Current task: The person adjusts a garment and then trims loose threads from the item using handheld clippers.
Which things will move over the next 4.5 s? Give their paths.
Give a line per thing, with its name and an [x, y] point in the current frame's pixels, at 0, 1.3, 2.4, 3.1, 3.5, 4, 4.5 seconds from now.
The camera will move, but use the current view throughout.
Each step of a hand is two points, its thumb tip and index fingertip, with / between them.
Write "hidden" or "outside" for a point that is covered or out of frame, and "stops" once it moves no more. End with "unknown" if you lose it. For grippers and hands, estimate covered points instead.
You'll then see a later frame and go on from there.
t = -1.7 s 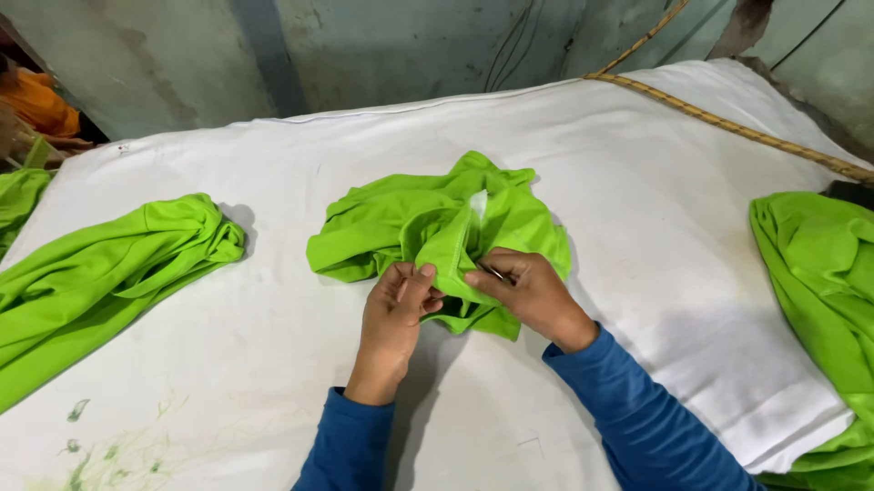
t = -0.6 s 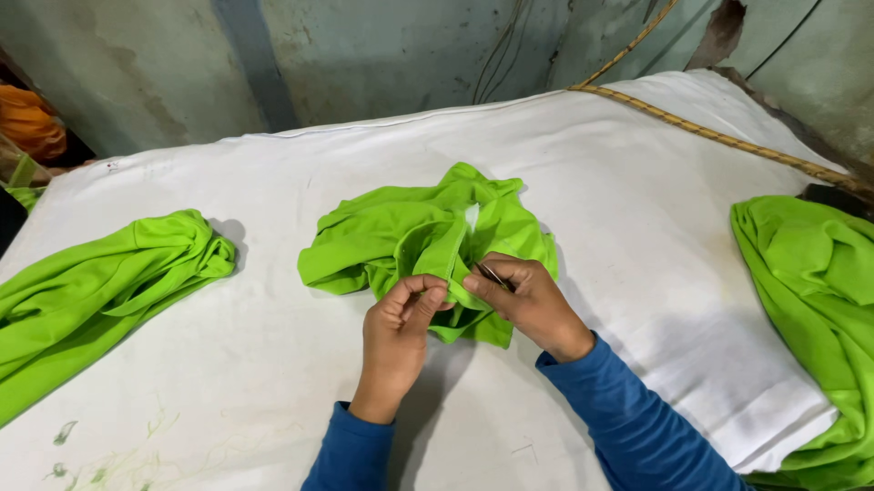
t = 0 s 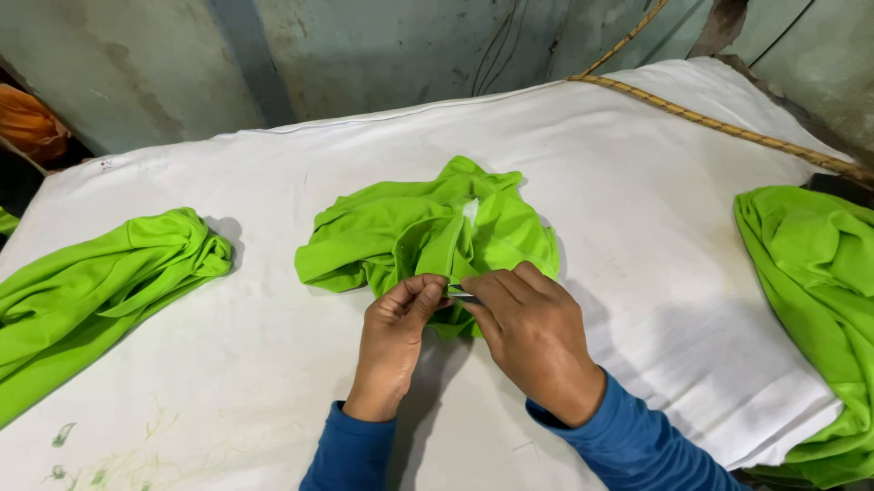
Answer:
lime green polo shirt: [429, 239] [420, 247] [435, 254] [436, 250] [432, 253] stops
small metal thread clippers: [464, 296] hidden [557, 263] [502, 307] [506, 298] [512, 288] [491, 289]
left hand: [438, 285]/[444, 278] [257, 427]/[219, 381] [475, 333]/[475, 305] [447, 276]/[450, 304] [424, 271]/[435, 271] [432, 271]/[442, 283] [388, 253]/[396, 258]
right hand: [465, 296]/[465, 285] [429, 333]/[448, 268] [510, 257]/[520, 278] [457, 301]/[480, 275] [473, 296]/[489, 301] [485, 293]/[487, 272] [465, 298]/[470, 309]

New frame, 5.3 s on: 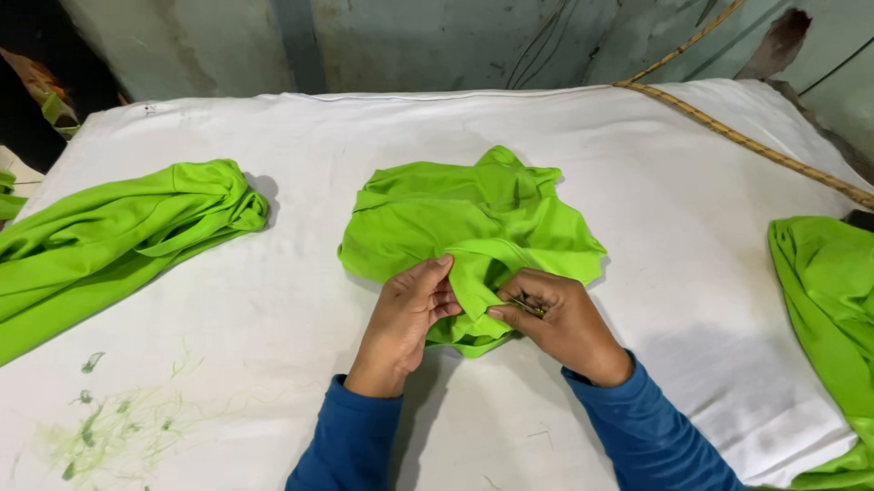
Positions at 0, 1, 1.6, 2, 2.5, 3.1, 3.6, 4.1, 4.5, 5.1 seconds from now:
lime green polo shirt: [467, 239] [490, 239] [490, 235] [501, 234] [489, 236] [481, 236] [451, 252] [421, 291] [439, 264] [469, 236]
small metal thread clippers: [527, 306] [570, 280] [582, 288] [561, 294] [532, 304] [512, 283] [524, 272] [528, 275] [530, 277] [562, 286]
left hand: [450, 258]/[461, 276] [511, 306]/[513, 313] [471, 285]/[488, 277] [489, 282]/[484, 308] [499, 289]/[496, 281] [474, 278]/[476, 277] [336, 314]/[335, 316] [115, 473]/outside [398, 345]/[391, 313] [477, 307]/[478, 318]
right hand: [494, 309]/[499, 304] [528, 268]/[532, 280] [537, 278]/[532, 247] [523, 285]/[519, 276] [526, 290]/[510, 275] [510, 291]/[508, 278] [510, 284]/[514, 267] unknown

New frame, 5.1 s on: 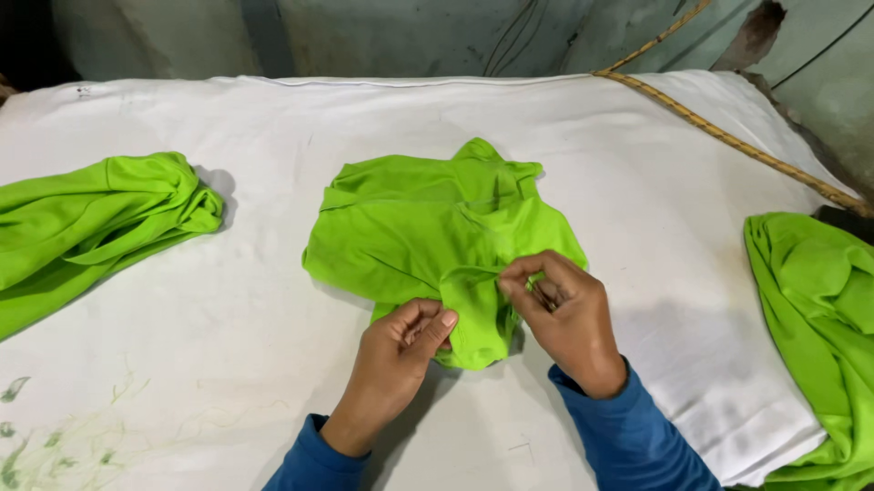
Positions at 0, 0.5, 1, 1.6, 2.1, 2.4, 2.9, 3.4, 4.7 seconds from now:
lime green polo shirt: [444, 243] [444, 240] [439, 242] [437, 245] [434, 250] [437, 258] [478, 249] [468, 242] [452, 257]
small metal thread clippers: [544, 293] [486, 330] [490, 327] [531, 308] [575, 254] [572, 250] [662, 217] [647, 205] [447, 367]
left hand: [453, 317]/[455, 327] [449, 326]/[447, 320] [448, 322]/[448, 320] [450, 327]/[448, 322] [175, 301]/[138, 280] [208, 341]/[184, 316] [314, 193]/[308, 177] [302, 150]/[315, 177] [400, 223]/[380, 208]
right hand: [503, 286]/[502, 279] [469, 327]/[465, 328] [477, 339]/[475, 318] [488, 312]/[491, 297] [541, 253]/[535, 235] [540, 247]/[541, 232] [621, 213]/[622, 197] [610, 203]/[607, 168] [444, 369]/[446, 315]

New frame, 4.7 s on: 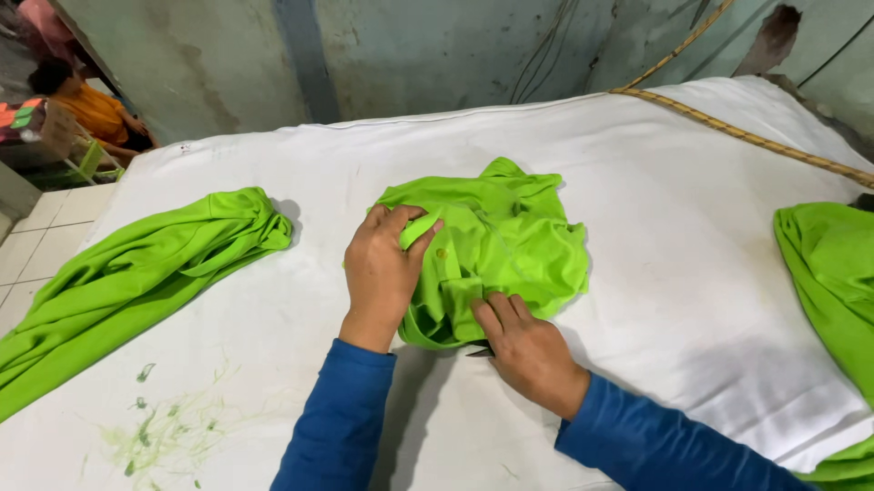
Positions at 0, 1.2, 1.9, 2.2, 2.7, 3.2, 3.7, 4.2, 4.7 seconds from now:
lime green polo shirt: [478, 248] [464, 242] [463, 240] [462, 238] [460, 237] [460, 237] [461, 237] [462, 235] [471, 238]
small metal thread clippers: [482, 352] [497, 276] [489, 264] [489, 264] [497, 251] [483, 267] [477, 272] [474, 276] [475, 279]
left hand: [436, 225]/[419, 215] [455, 279]/[442, 279] [456, 274]/[441, 259] [452, 272]/[449, 265] [447, 264]/[444, 262] [445, 271]/[448, 262] [442, 261]/[441, 261] [437, 262]/[438, 268] [441, 272]/[439, 277]
right hand: [479, 355]/[479, 305] [467, 272]/[468, 258] [466, 264]/[471, 260] [462, 266]/[466, 264] [465, 263]/[462, 262] [455, 273]/[470, 264] [449, 278]/[460, 266] [447, 287]/[456, 266] [451, 293]/[456, 269]

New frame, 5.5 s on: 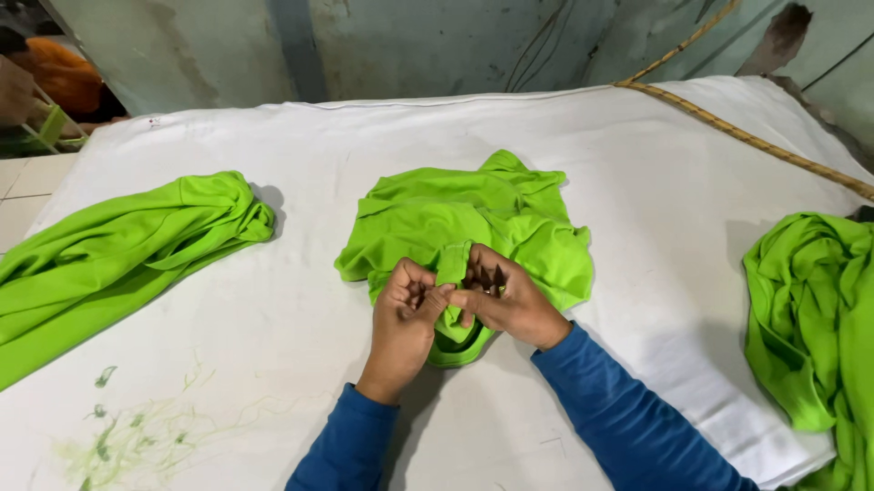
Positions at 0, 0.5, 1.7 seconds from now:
left hand: [443, 283]/[433, 289] [457, 284]/[454, 285] [426, 263]/[420, 273]
right hand: [450, 299]/[463, 290] [452, 303]/[469, 295] [459, 269]/[487, 254]

